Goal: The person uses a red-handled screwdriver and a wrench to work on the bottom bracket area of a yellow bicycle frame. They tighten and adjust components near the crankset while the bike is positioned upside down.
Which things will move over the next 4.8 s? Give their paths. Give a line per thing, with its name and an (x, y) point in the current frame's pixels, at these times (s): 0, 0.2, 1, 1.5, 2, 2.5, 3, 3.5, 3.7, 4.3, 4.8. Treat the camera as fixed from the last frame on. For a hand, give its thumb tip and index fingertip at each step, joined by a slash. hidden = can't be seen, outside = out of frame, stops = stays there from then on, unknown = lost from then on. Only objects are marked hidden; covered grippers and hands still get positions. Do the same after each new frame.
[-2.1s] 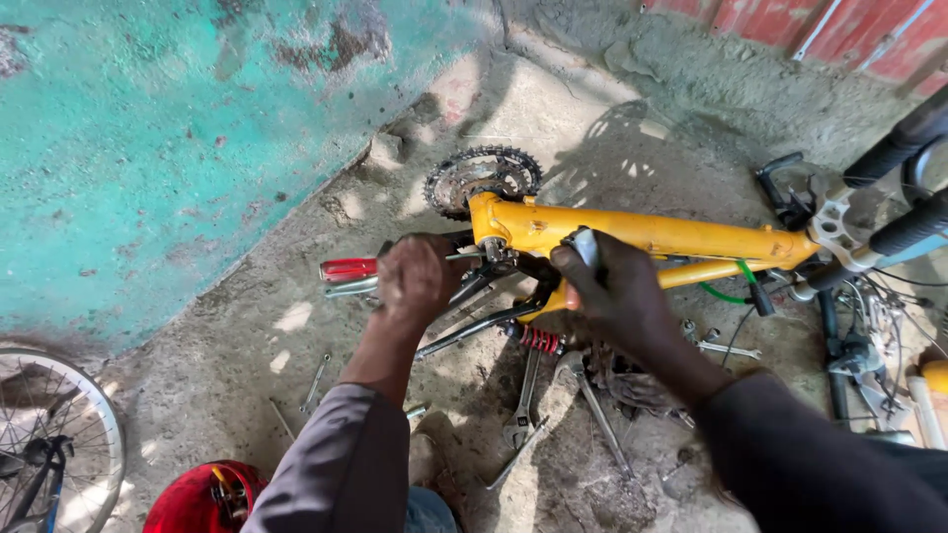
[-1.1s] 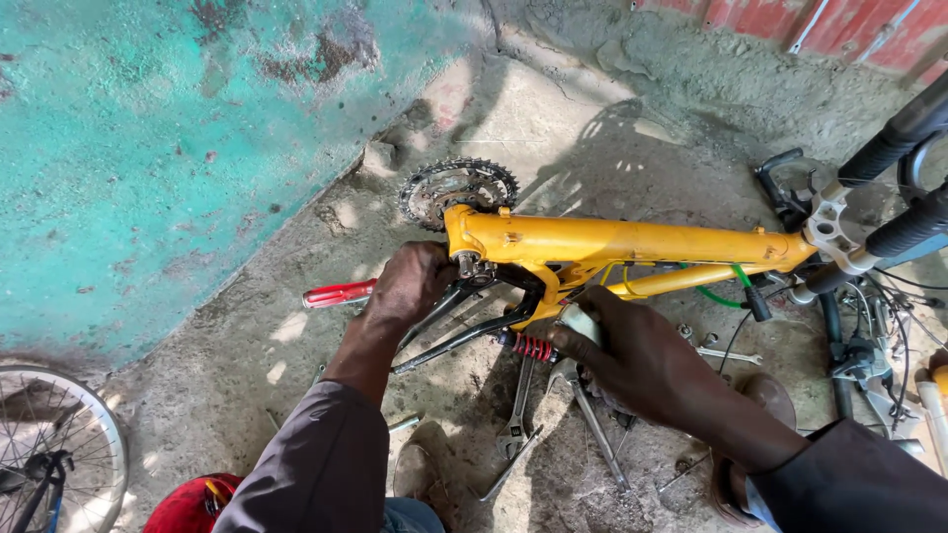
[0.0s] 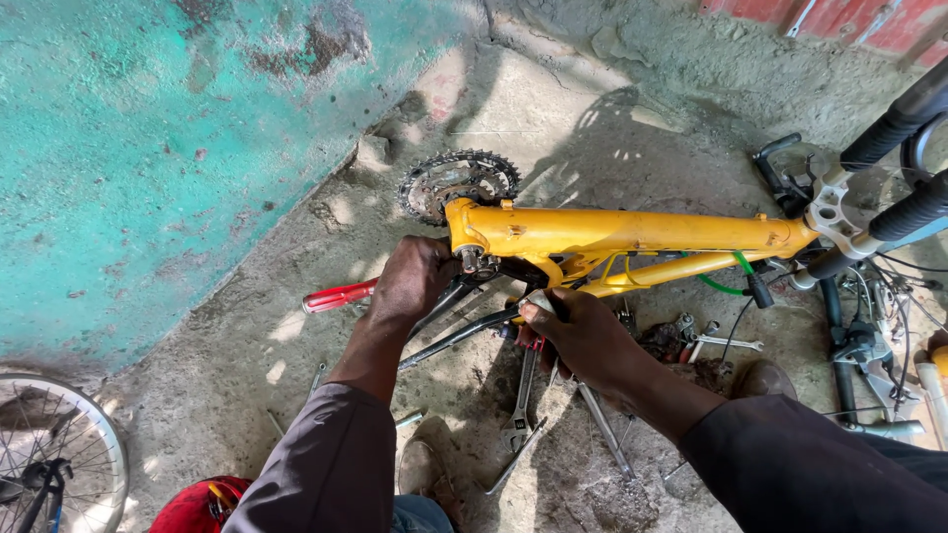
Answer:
red-handled screwdriver: (355, 292) (355, 289) (356, 292) (347, 281) (339, 295) (354, 290) (363, 311) (376, 326) (374, 326) (373, 329) (334, 349)
folding hex key multi-tool: (542, 305) (543, 305) (544, 311) (553, 307) (545, 315) (548, 313) (545, 316) (542, 320) (541, 323) (554, 287) (545, 288)
left hand: (453, 265)/(448, 277) (453, 267)/(449, 278) (453, 266)/(451, 276) (452, 267)/(441, 282) (455, 260)/(439, 281) (458, 263)/(448, 277) (457, 271)/(460, 277) (463, 275)/(462, 283) (464, 273)/(458, 282) (469, 269)/(461, 277) (451, 289)/(447, 275)
right hand: (523, 309)/(518, 318) (526, 310)/(520, 323) (528, 314)/(528, 335) (530, 313)/(533, 338) (525, 322)/(525, 345) (530, 319)/(527, 336) (525, 324)/(527, 345) (524, 330)/(525, 350) (525, 330)/(521, 344) (561, 244)/(524, 268) (551, 251)/(525, 265)

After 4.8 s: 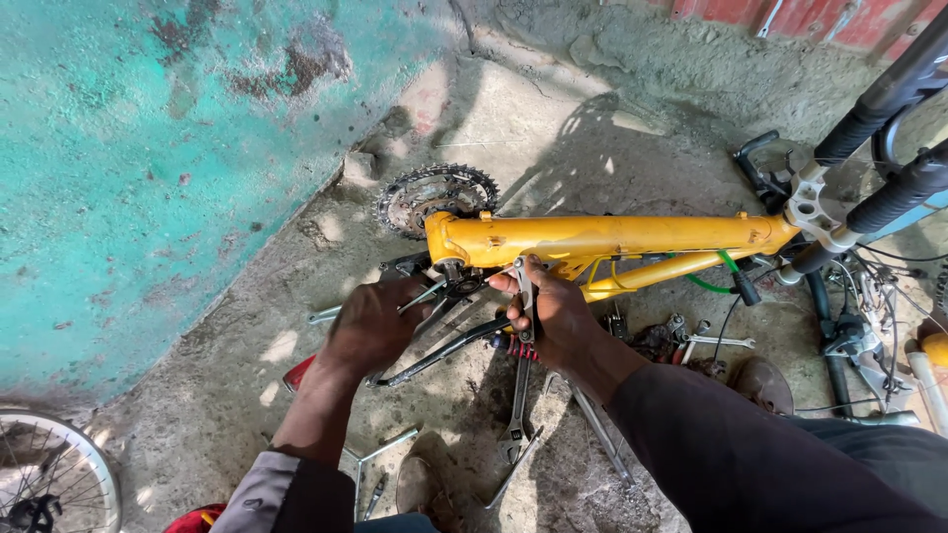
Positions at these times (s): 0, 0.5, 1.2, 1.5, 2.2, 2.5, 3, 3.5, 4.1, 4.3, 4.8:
red-handled screwdriver: (305, 370) (492, 448) (632, 506) (632, 506) (529, 416) (401, 395) (455, 362) (421, 422) (329, 383) (306, 336) (306, 302)
folding hex key multi-tool: (526, 296) (520, 302) (574, 347) (636, 394) (665, 363) (614, 347) (626, 354) (653, 351) (705, 345) (574, 376) (523, 340)
dirty brown rag: (655, 342) (655, 342) (655, 342) (655, 342) (655, 342) (655, 342) (604, 357) (831, 401) hidden hidden hidden
left hand: (431, 303)/(427, 288) (426, 352)/(424, 352) (582, 490)/(591, 472) (612, 487)/(620, 482) (507, 388)/(485, 377) (402, 381)/(373, 373) (432, 368)/(405, 383) (407, 379)/(373, 382) (312, 352)/(309, 354) (280, 322)/(286, 318) (276, 272)/(266, 315)
right hand: (529, 259)/(505, 274) (526, 263)/(505, 279) (569, 317)/(564, 336) (627, 371)/(625, 390) (621, 306)/(626, 343) (603, 359)/(627, 355) (621, 371)/(632, 348) (883, 354)/(879, 340) (691, 368)/(709, 356) (575, 395)/(576, 374) (522, 363)/(521, 349)

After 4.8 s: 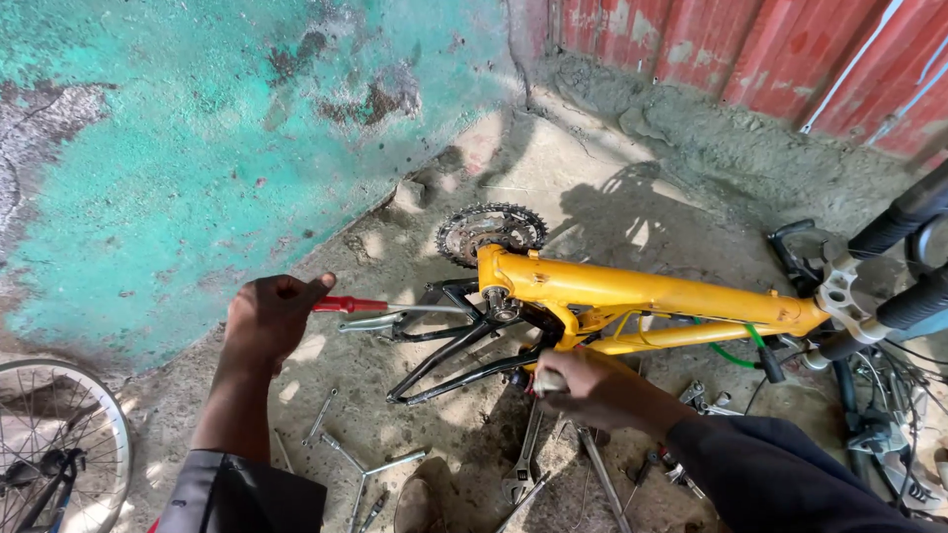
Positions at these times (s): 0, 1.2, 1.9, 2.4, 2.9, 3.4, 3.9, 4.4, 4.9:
red-handled screwdriver: (363, 305) (403, 332) (496, 412) (494, 412) (490, 422) (504, 424) (534, 419) (535, 411) (535, 402)
folding hex key multi-tool: (548, 381) (551, 384) (559, 361) (547, 331) (564, 332) (571, 330) (567, 321) stops
left hand: (331, 276)/(313, 314) (387, 295)/(368, 314) (522, 336)/(522, 341) (519, 332)/(515, 342) (517, 340)/(515, 347) (553, 350)/(544, 360) (570, 344)/(556, 352) (555, 333)/(553, 338) (544, 319)/(540, 320)
right hand: (544, 403)/(545, 389) (530, 347)/(522, 348) (545, 315)/(535, 330) (528, 333)/(525, 322) (547, 345)/(548, 325) (570, 279)/(541, 281) (569, 290)/(548, 277) (556, 317)/(552, 287) (570, 336)/(574, 314)

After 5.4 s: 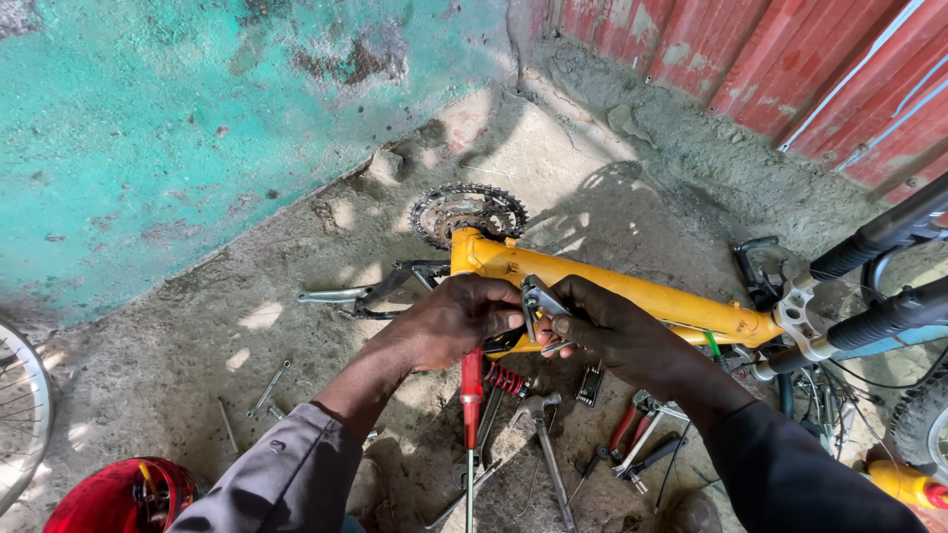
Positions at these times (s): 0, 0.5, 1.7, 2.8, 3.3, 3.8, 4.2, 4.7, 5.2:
red-handled screwdriver: (471, 412) (479, 415) (479, 404) (471, 387) (371, 336) (345, 280) (363, 276) (362, 273) (365, 281)
folding hex key multi-tool: (542, 301) (553, 317) (543, 343) (558, 354) stops
left hand: (523, 313)/(529, 311) (528, 323)/(524, 324) (500, 317)/(499, 321) (492, 302)/(469, 326) (335, 303)/(323, 298) (322, 265)/(292, 272) (344, 261)/(313, 267) (339, 262)/(309, 263) (348, 263)/(317, 275)
right hand: (552, 322)/(543, 317) (532, 352)/(539, 338) (521, 340)/(511, 326) (537, 321)/(520, 320) (549, 316)/(542, 323) (541, 317)/(535, 322) stops

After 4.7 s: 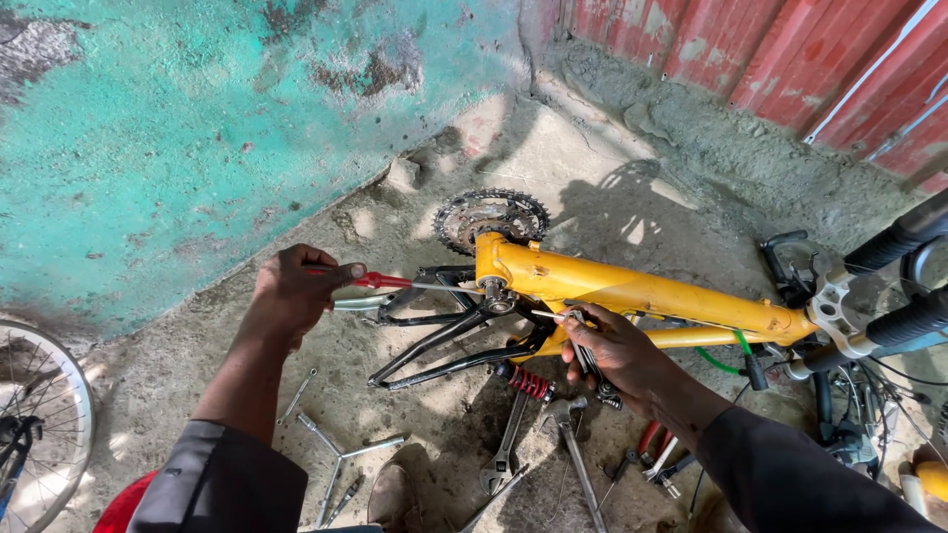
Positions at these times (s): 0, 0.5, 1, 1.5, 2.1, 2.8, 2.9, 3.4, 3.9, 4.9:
red-handled screwdriver: (385, 281) (389, 289) (397, 318) (403, 339) (403, 337) (424, 362) (424, 362) (422, 360) (455, 391) (405, 335)
folding hex key multi-tool: (588, 355) (588, 357) (604, 372) (632, 381) (624, 379) (616, 380) (612, 380) (600, 377) (581, 366) (595, 364)
left hand: (363, 271)/(334, 273) (372, 272)/(342, 285) (370, 318)/(362, 337) (383, 340)/(375, 373) (389, 338)/(374, 372) (408, 365)/(401, 413) (409, 368)/(405, 414) (407, 369)/(406, 409) (456, 399)/(452, 451) (389, 354)/(381, 357)
right hand: (566, 319)/(557, 320) (565, 320)/(557, 320) (580, 338)/(572, 334) (608, 349)/(597, 344) (602, 346)/(593, 341) (591, 346)/(582, 340) (589, 346)/(582, 339) (578, 343)/(573, 336) (561, 338)/(557, 343) (576, 335)/(566, 332)

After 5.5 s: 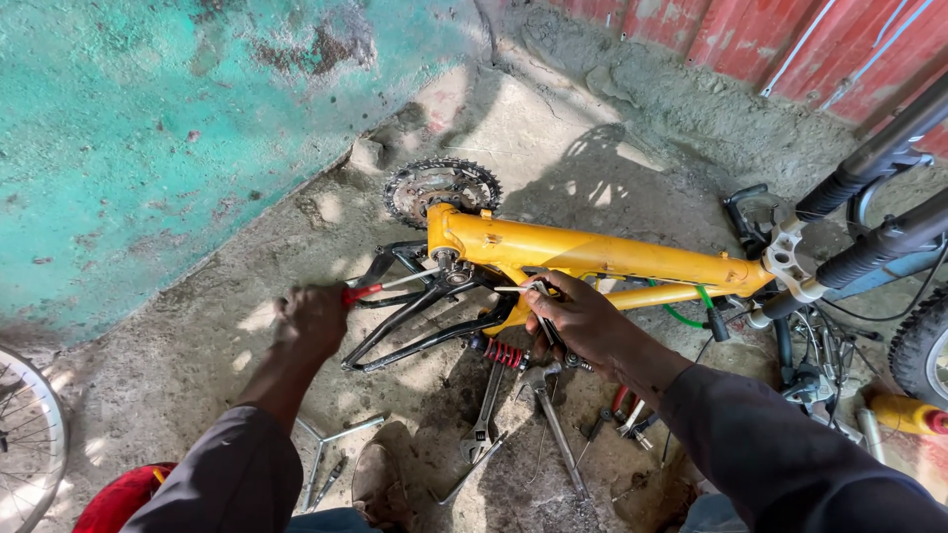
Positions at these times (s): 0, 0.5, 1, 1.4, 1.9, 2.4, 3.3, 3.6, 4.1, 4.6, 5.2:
red-handled screwdriver: (363, 292) (379, 303) (386, 303) (386, 304) (387, 304) (385, 303) (391, 301) (390, 305) (401, 297) (410, 291) hidden
folding hex key multi-tool: (545, 318) (536, 317) (524, 306) (517, 302) (516, 303) (512, 297) (490, 303) (489, 310) (513, 319) (529, 323) (509, 335)
black rear swingarm: (422, 299) (422, 299) (422, 299) (422, 299) (422, 299) (422, 299) (422, 299) (422, 299) (429, 299) (429, 296) (399, 286)
left hand: (351, 302)/(337, 302) (376, 316)/(376, 307) (383, 319)/(378, 307) (383, 321)/(378, 307) (382, 322)/(376, 310) (381, 322)/(376, 312) (384, 316)/(379, 309) (391, 319)/(381, 316) (414, 319)/(401, 310) (424, 317)/(393, 319) (406, 303)/(379, 304)
right hand: (528, 291)/(520, 289) (518, 292)/(511, 289) (515, 271)/(502, 284) (512, 268)/(500, 285) (511, 267)/(498, 285) (514, 255)/(498, 273) (490, 271)/(486, 276) (489, 271)/(488, 281) (505, 288)/(507, 310) (520, 299)/(517, 313) (503, 299)/(505, 311)

